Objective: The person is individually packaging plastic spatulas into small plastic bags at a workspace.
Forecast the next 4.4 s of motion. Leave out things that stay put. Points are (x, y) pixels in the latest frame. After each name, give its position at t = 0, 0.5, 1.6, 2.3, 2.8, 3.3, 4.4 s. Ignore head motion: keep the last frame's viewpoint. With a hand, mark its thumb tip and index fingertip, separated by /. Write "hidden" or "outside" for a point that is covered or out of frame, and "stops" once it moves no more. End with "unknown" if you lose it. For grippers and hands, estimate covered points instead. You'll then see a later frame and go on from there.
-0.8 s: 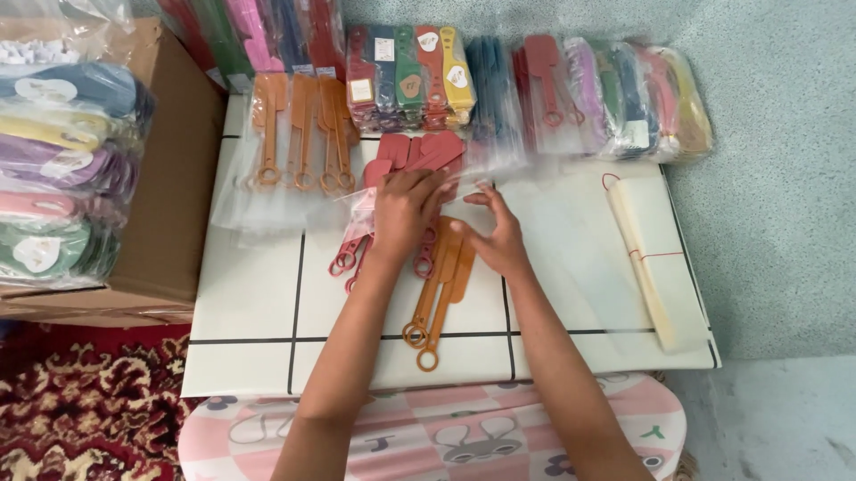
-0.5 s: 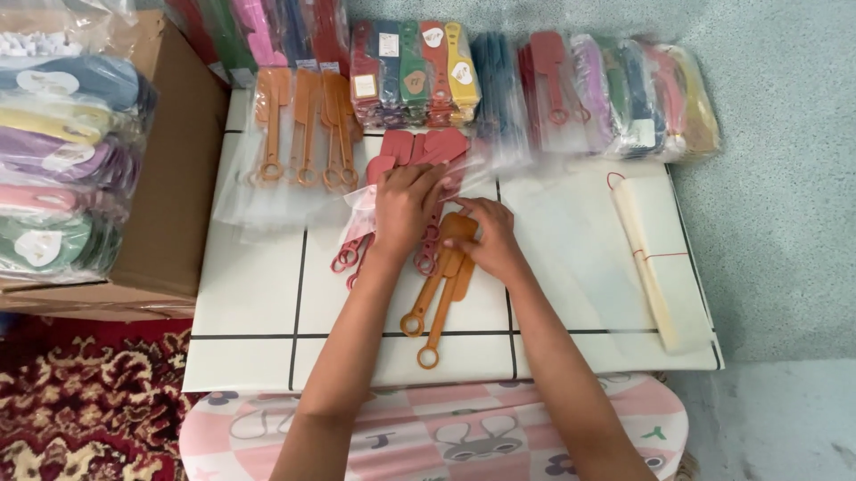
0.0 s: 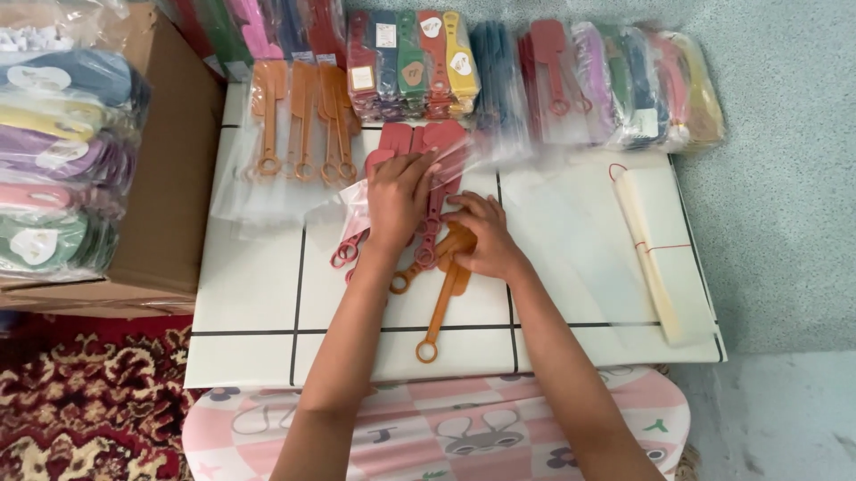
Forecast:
orange plastic spatula: (445, 247) (464, 215) (489, 218) (486, 242) (502, 260) (486, 271) (530, 155)
orange plastic spatula: (441, 251) (461, 219) (486, 221) (484, 246) (504, 265) (492, 273) (481, 249)
pink plastic spatula: hidden hidden (454, 205) (457, 238) (442, 235) stops
left hand: (435, 167)/(436, 156) (434, 165)/(433, 153) (429, 161)/(430, 151) (432, 163)/(428, 154) (432, 165)/(429, 156) (430, 166)/(428, 157) (414, 155)/(404, 140)
right hand: (452, 257)/(443, 222) (466, 229)/(458, 221) (468, 217)/(467, 223) (454, 229)/(487, 196) (487, 214)/(492, 195) (465, 228)/(469, 209) (510, 136)/(519, 123)

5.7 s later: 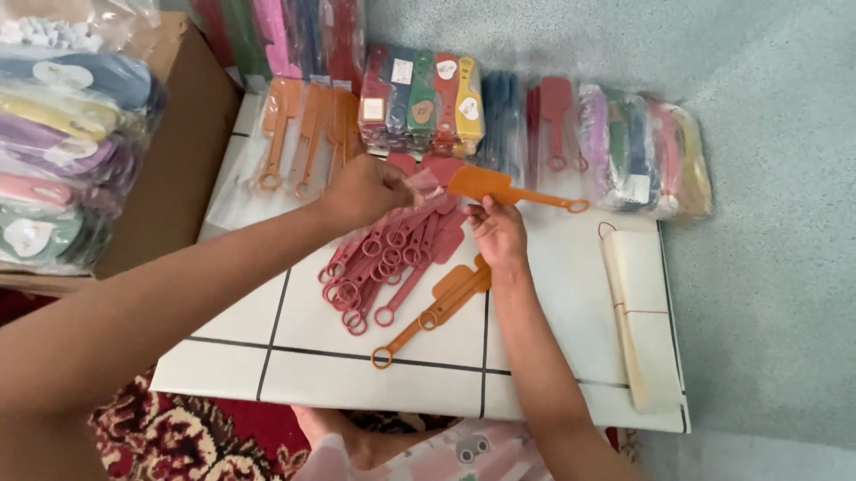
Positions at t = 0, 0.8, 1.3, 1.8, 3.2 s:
orange plastic spatula: (512, 192) (519, 192) (488, 200) (461, 209) (359, 251)
small clear plastic bag: (417, 191) (429, 193) (404, 214) (375, 231) (366, 246)
left hand: (412, 201)/(410, 199) (438, 195)/(443, 188) (427, 209)/(433, 202) (411, 221)/(416, 216) (427, 223)/(423, 203)
right hand: (486, 199)/(488, 207) (498, 203)/(502, 207) (457, 214)/(466, 219) (491, 199)/(545, 188) (427, 223)/(433, 211)

